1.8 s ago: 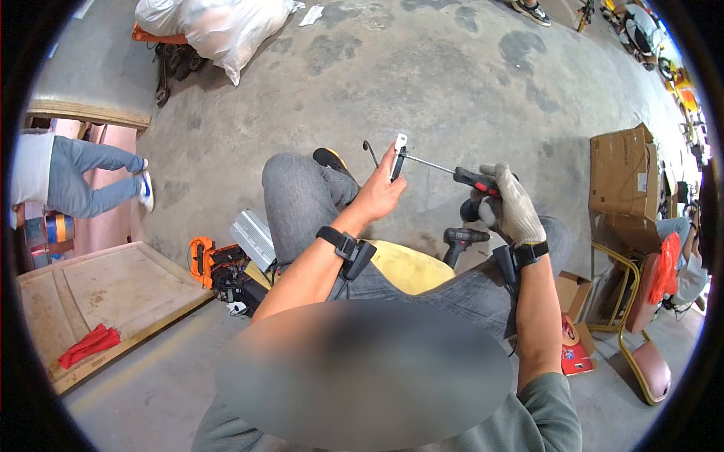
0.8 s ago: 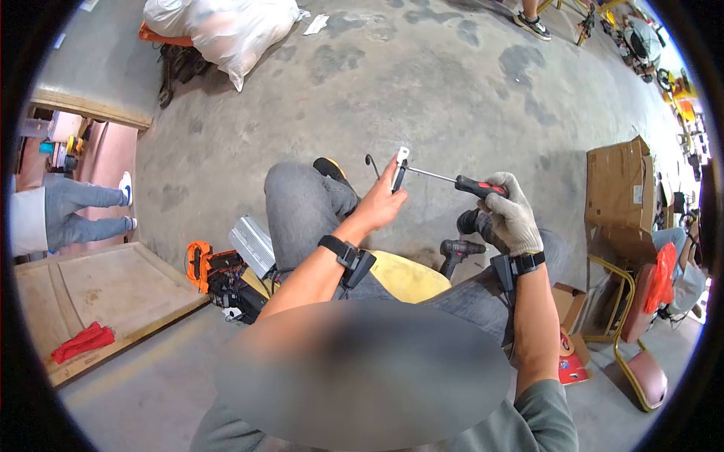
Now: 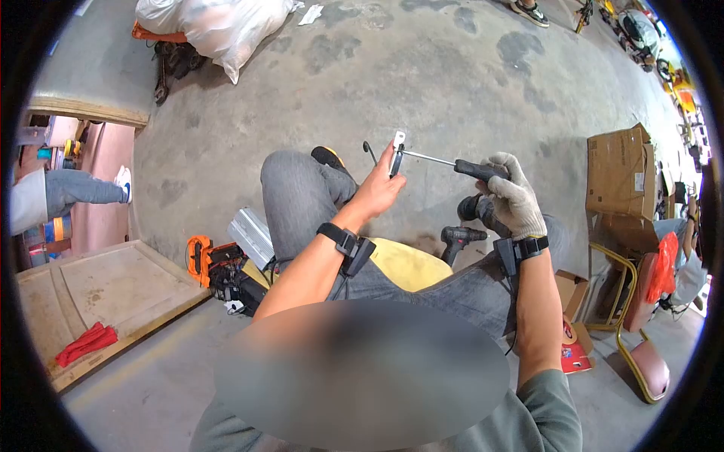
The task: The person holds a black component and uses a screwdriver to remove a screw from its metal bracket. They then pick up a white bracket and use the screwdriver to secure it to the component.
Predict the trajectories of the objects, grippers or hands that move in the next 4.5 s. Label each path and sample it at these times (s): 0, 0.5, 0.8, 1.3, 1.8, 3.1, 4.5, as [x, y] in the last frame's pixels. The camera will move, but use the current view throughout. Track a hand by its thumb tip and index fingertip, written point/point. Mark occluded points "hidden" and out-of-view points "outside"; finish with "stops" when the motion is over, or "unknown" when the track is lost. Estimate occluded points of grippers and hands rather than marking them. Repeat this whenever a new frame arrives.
black component with white metal bracket: [397, 156] [398, 157] [397, 157] [397, 158] [396, 157] [405, 162] [374, 165]
red and black screwdriver: [462, 166] [461, 172] [461, 170] [459, 173] [458, 175] [420, 150] [445, 151]
left hand: [401, 177]/[392, 139] [402, 176]/[393, 140] [401, 177]/[392, 141] [402, 178]/[393, 140] [401, 179]/[393, 144] [406, 184]/[401, 152] [364, 149]/[374, 150]
right hand: [494, 173]/[489, 160] [494, 170]/[482, 167] [497, 166]/[485, 166] [494, 169]/[483, 166] [487, 180]/[478, 175] [410, 165]/[417, 151] [432, 158]/[434, 163]

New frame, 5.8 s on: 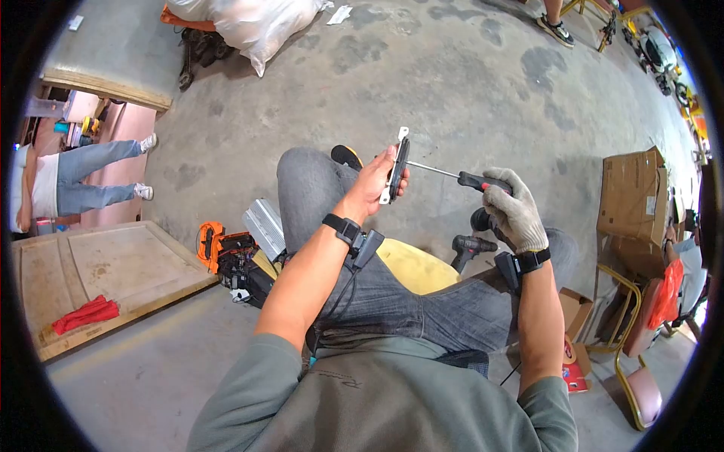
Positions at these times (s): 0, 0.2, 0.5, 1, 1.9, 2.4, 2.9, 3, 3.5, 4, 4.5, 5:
right hand: [491, 188]/[486, 176] [488, 190]/[484, 177] [487, 186]/[482, 178] [499, 180]/[487, 180] [499, 176]/[488, 173] [496, 186]/[490, 174] [497, 187]/[488, 179] [497, 186]/[486, 181] [494, 182]/[486, 179] [496, 181]/[486, 179] [496, 186]/[489, 177] [501, 178]/[494, 168]

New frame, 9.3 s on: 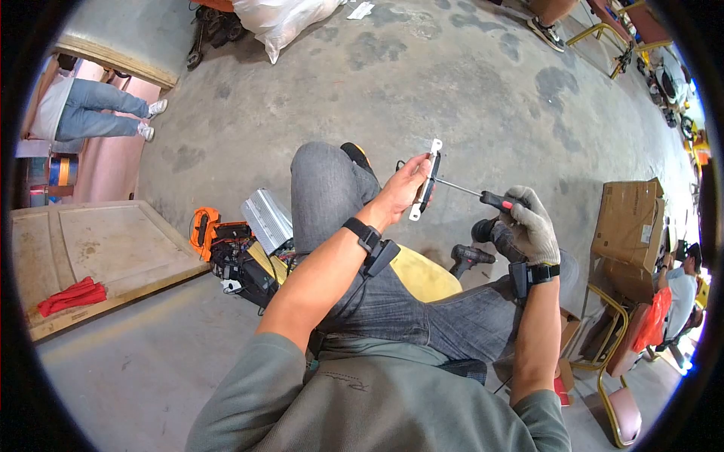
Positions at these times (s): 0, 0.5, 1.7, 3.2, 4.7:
black component with white metal bracket: [429, 180] [428, 184] [428, 180] [431, 185] [418, 168]
red and black screwdriver: [488, 198] [488, 200] [485, 199] [451, 181] [496, 200]
left hand: [428, 161]/[433, 157] [428, 163]/[433, 159] [428, 161]/[433, 157] [435, 166]/[436, 159] [411, 148]/[423, 151]
right hand: [519, 199]/[509, 192] [514, 208]/[509, 195] [515, 202]/[507, 195] [440, 183]/[443, 170] [505, 170]/[509, 168]

